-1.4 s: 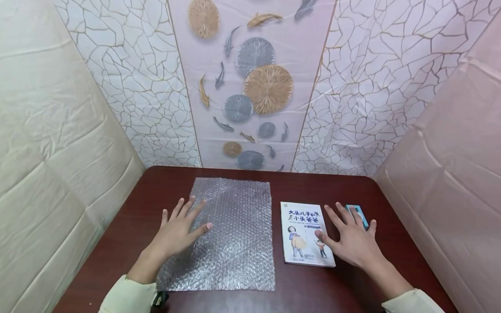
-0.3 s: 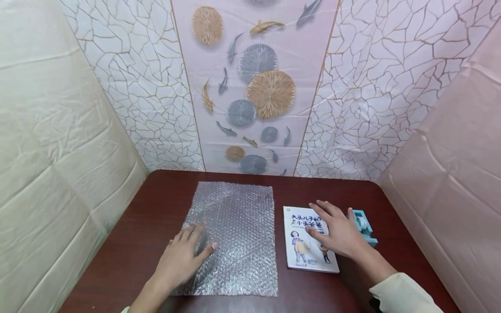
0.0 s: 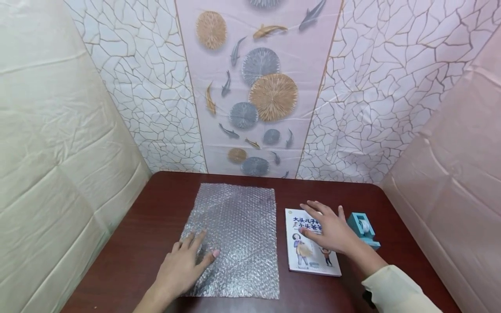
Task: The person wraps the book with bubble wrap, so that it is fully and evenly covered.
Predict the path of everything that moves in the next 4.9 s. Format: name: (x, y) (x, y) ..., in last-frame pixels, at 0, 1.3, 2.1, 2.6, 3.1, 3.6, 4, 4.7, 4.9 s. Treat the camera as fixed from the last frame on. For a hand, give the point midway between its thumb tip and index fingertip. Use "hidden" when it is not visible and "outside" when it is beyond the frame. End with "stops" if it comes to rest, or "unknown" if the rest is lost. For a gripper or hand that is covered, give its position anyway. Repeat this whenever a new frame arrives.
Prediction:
left hand: (218, 240) (216, 267) (216, 273) (216, 273) (215, 273) (213, 270) (210, 270) stops
right hand: (305, 215) (279, 212) (269, 214) (268, 216) (267, 217) (267, 219) (266, 222) stops

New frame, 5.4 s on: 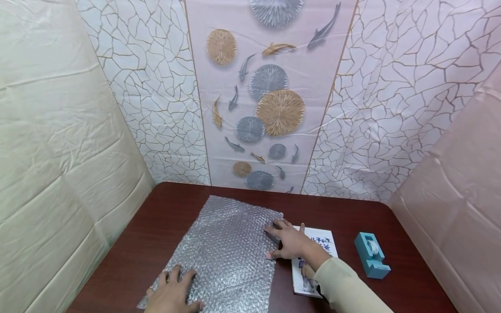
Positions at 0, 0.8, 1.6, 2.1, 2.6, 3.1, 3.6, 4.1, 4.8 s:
left hand: (205, 288) (197, 287) (196, 282) (194, 280) (193, 276) (189, 275) (186, 273) stops
right hand: (270, 240) (269, 243) (270, 246) (269, 247) (268, 250) (268, 253) (267, 257) (266, 261) (266, 264)

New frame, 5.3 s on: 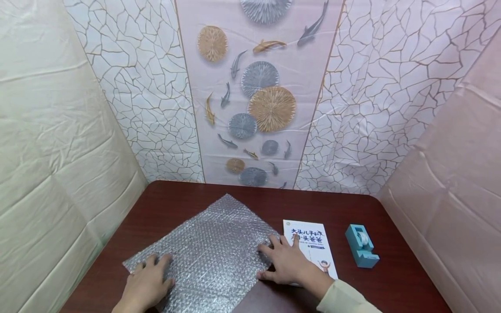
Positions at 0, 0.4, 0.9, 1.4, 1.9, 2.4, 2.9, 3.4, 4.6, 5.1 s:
left hand: (179, 267) (191, 252) (206, 248) (217, 248) (226, 246) (237, 246) (258, 247) (274, 255) (294, 269) (296, 270)
right hand: (261, 259) (273, 249) (297, 249) (315, 253) (326, 261) (332, 261) (333, 265) (332, 267) stops

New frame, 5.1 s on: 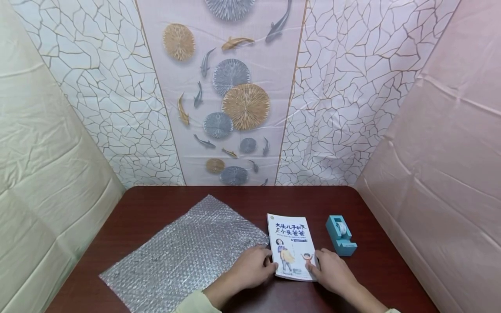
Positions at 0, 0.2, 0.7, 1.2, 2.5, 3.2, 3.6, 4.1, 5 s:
white illustrated children's book: (291, 247) (292, 247) (292, 247) (292, 246) (292, 247) (292, 248) (291, 247) (288, 248) (278, 248)
left hand: (278, 265) (280, 264) (282, 263) (282, 257) (279, 253) (275, 254) (273, 254) (271, 249) (259, 251)
right hand: (314, 262) (314, 262) (314, 262) (314, 261) (314, 249) (314, 248) (313, 248) (311, 248) (304, 245)

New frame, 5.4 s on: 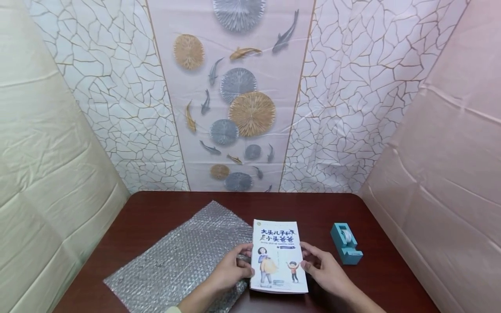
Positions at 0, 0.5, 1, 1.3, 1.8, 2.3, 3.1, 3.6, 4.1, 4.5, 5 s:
white illustrated children's book: (277, 255) (270, 255) (262, 255) (258, 255) (250, 256) (243, 256) (228, 256) (221, 256) (215, 255) (211, 256) (208, 255)
left hand: (258, 258) (250, 257) (243, 256) (237, 256) (230, 258) (223, 258) (210, 258) (203, 259) (196, 258) (193, 259) (189, 258)
right hand: (303, 251) (296, 254) (289, 254) (284, 254) (277, 256) (270, 256) (256, 257) (248, 258) (241, 258) (236, 261) (232, 261)

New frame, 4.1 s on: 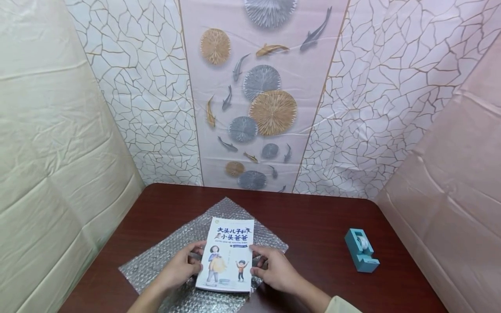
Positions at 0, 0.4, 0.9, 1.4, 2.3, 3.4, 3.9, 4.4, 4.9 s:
white illustrated children's book: (228, 253) (224, 253) (221, 252) (218, 254) stops
left hand: (210, 254) (206, 254) (202, 254) (200, 256) (199, 257) (205, 249) (207, 234) (212, 222) (211, 216)
right hand: (254, 258) (250, 260) (246, 260) (243, 261) (242, 263) (242, 257) (239, 263) stops

